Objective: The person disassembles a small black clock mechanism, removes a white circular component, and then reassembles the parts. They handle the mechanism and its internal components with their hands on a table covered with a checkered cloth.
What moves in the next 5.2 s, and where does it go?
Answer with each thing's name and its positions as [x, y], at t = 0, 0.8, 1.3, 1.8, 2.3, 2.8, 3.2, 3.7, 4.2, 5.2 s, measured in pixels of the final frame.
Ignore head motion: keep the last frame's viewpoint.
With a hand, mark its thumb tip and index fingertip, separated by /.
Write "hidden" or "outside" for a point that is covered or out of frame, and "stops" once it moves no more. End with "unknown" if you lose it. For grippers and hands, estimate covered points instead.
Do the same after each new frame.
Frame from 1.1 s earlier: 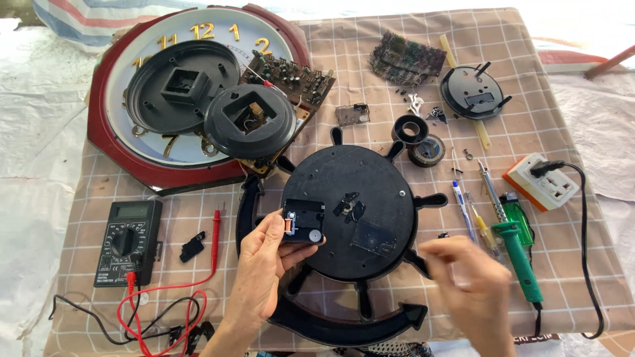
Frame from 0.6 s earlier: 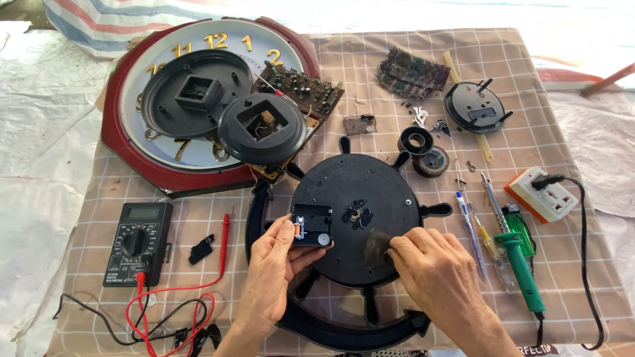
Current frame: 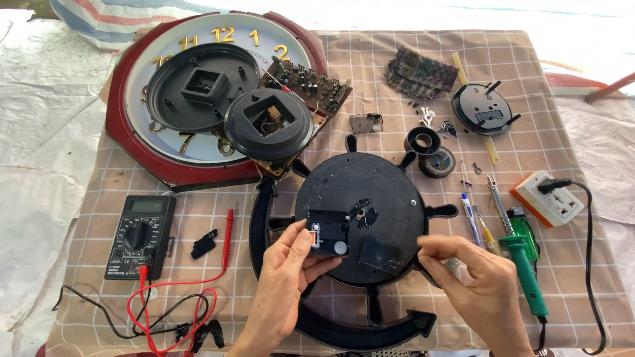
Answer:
small black clock mechanism: [327, 233] [380, 259] [381, 260] [383, 262] [395, 264] [395, 266] [397, 262] [397, 264] [390, 261] [383, 257]
left hand: [308, 231]/[325, 223] [361, 258]/[378, 243] [361, 257]/[377, 239] [366, 261]/[375, 237] [378, 266]/[385, 241] [380, 269]/[386, 242] [378, 264]/[385, 238] [382, 265]/[386, 238] [369, 258]/[373, 230] [369, 258]/[386, 242]
right hand: [422, 258]/[422, 246] [395, 266]/[380, 274] [395, 293]/[386, 275] [400, 281]/[390, 272] [401, 279]/[394, 282] [399, 277]/[396, 281] [406, 283]/[394, 281] [398, 282]/[398, 283] [404, 280]/[410, 283] [393, 264]/[391, 277]

